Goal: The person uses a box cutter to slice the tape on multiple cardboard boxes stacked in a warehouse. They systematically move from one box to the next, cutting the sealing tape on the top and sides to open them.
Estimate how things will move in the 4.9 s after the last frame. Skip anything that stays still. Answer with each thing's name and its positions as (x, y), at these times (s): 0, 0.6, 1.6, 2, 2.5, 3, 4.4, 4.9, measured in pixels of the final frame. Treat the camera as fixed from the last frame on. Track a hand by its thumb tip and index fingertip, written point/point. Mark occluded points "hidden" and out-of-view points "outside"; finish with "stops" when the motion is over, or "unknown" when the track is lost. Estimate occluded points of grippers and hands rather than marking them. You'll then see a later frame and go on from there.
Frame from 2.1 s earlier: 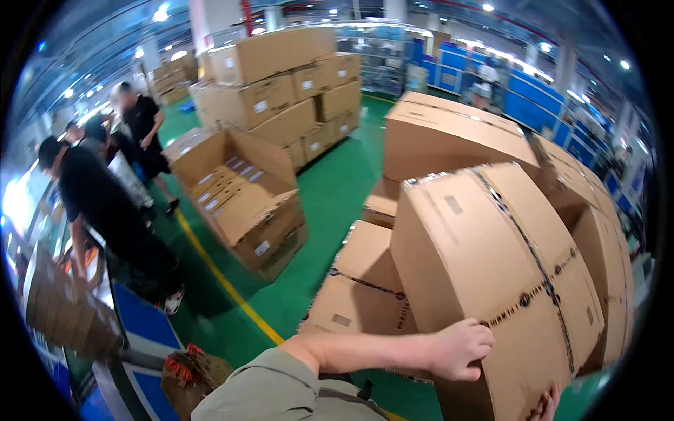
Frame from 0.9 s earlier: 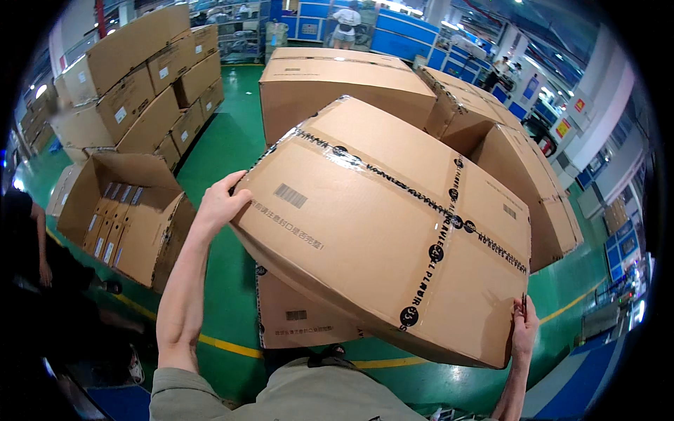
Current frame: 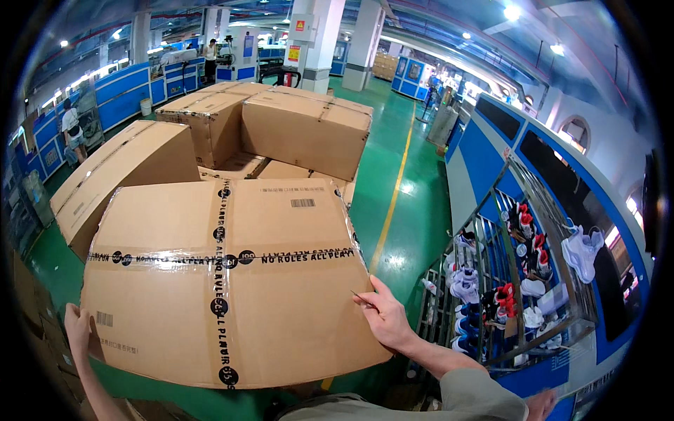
cardboard box with crossed printed tape: (223, 276) (176, 276) (131, 281) (138, 283) (177, 276) (216, 277) (202, 280) (224, 275)
red-handled cutter snips: (363, 299) (212, 248) (95, 248) (116, 254) (197, 256) hidden (257, 241) (264, 229)
left hand: (80, 312)/(79, 315) (92, 286)/(82, 282) (101, 292)/(87, 290) (99, 292)/(85, 290) (95, 283)/(86, 266) (173, 273)/(165, 266) (161, 266)/(155, 259) (218, 260)/(209, 261)
right hand: (366, 304)/(359, 296) (215, 259)/(225, 251) (101, 243)/(103, 240) (122, 248)/(125, 247) (213, 256)/(213, 250) (298, 257)/(299, 252) (265, 248)/(267, 244) (265, 239)/(269, 236)

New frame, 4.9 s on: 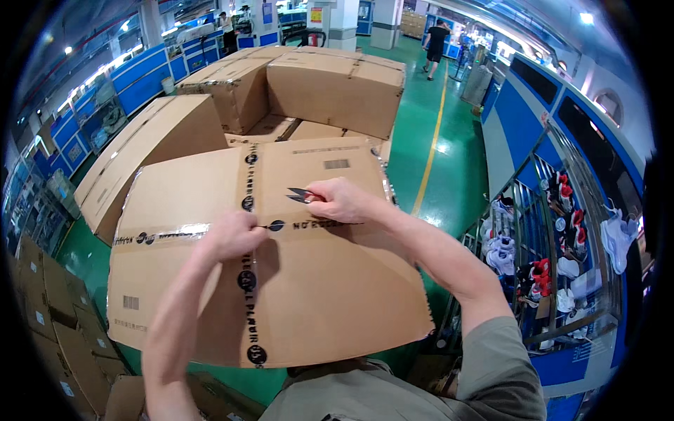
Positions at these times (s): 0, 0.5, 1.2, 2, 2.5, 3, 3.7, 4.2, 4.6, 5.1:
cardboard box with crossed printed tape: (263, 247) (296, 253) (306, 250) (316, 247) (301, 246) (309, 245) (248, 264) (230, 258) (216, 253) (227, 243)
red-handled cutter snips: (305, 196) (407, 223) (413, 328) (393, 246) (401, 181) (389, 232) hidden hidden (358, 371) (357, 356)
left hand: (257, 232)/(247, 234) (304, 230)/(286, 239) (296, 230)/(282, 242) (285, 220)/(268, 237) (299, 227)/(286, 240) (304, 236)/(289, 242) (261, 239)/(250, 241) (193, 225)/(196, 221) (194, 231)/(199, 224) (176, 247)/(182, 243)
right hand: (308, 206)/(311, 202) (408, 227)/(411, 226) (422, 313)/(412, 312) (397, 252)/(397, 259) (403, 184)/(407, 193) (394, 234)/(402, 240) (405, 209)/(411, 211) (462, 330)/(464, 314) (374, 354)/(364, 357) (388, 341)/(386, 335)

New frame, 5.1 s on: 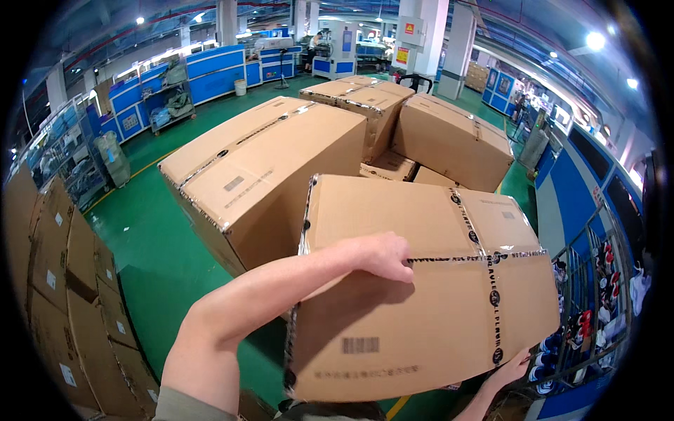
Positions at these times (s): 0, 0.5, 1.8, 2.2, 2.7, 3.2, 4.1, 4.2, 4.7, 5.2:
cardboard box with crossed printed tape: (427, 274) (427, 270) (397, 295) (395, 277) (397, 277) (397, 292) (384, 280) (381, 299) (379, 297) (389, 268)
red-handled cutter snips: (507, 362) (513, 347) (281, 308) (303, 298) (318, 289) (308, 290) outside (292, 416) (263, 334) (293, 304)
left hand: (406, 273)/(396, 269) (404, 281)/(403, 275) (404, 276)/(414, 280) (406, 283)/(409, 283) (405, 281)/(411, 282) (404, 275)/(416, 280) (393, 281)/(401, 275) (373, 286)/(375, 282) (315, 297)/(339, 315) (326, 294)/(340, 297)
right hand: (528, 347)/(520, 347) (511, 348)/(504, 361) (265, 305)/(271, 314) (287, 293)/(284, 303) (308, 284)/(298, 285) (297, 288)/(296, 296) outside (284, 410)/(285, 413) (254, 326)/(258, 335) (281, 301)/(281, 312)

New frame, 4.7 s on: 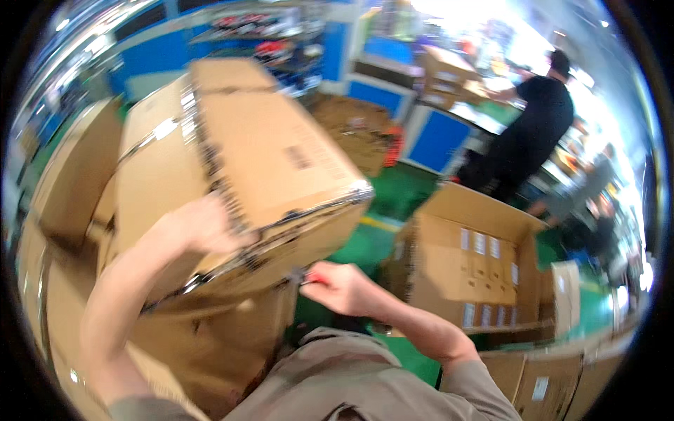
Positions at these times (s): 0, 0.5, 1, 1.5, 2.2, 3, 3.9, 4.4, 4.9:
cardboard box with crossed printed tape: (232, 179) (204, 182) (194, 184) (187, 185) (161, 203) (236, 170) (225, 163) (245, 146) (237, 148)
red-handled cutter snips: (305, 278) (261, 262) (252, 275) (246, 267) (331, 263) (353, 201) (314, 209) (305, 194) hidden
left hand: (246, 239)/(255, 217) (239, 234)/(238, 225) (229, 248)/(227, 238) (231, 239)/(227, 235) unknown
right hand: (304, 289)/(309, 284) (264, 273)/(274, 272) (260, 289)/(268, 282) (252, 278)/(269, 272) (324, 276)/(331, 264) (344, 200)/(330, 199) (315, 209)/(304, 203) (304, 195)/(295, 190) (312, 176)/(305, 178)

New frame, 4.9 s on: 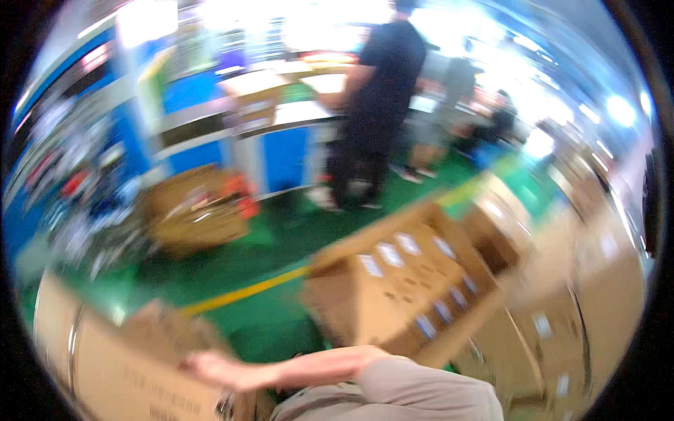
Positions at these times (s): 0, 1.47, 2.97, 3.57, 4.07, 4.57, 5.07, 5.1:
cardboard box with crossed printed tape: (116, 368) outside outside stops
right hand: (189, 368)/(185, 364) (157, 275)/(160, 278) unknown

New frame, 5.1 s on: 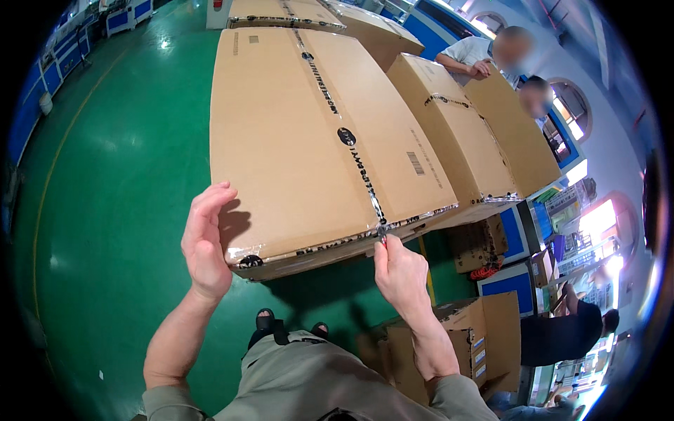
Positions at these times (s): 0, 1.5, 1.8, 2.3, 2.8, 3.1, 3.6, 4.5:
red-handled cutter snips: (382, 236) (394, 241) (382, 239) (404, 247) (275, 280) (261, 289) (345, 233) (327, 71)
left hand: (203, 237)/(227, 195) (222, 206)/(233, 172) (221, 205)/(230, 169) (205, 253)/(207, 214) (168, 214)/(183, 176) (138, 188)/(154, 161) (199, 133)/(225, 111) (279, 40)/(282, 40)
right hand: (379, 246)/(385, 249) (390, 252)/(396, 243) (372, 260)/(381, 253) (398, 259)/(407, 252) (276, 288)/(296, 284) (255, 306)/(270, 298) (336, 244)/(348, 243) (327, 71)/(336, 75)

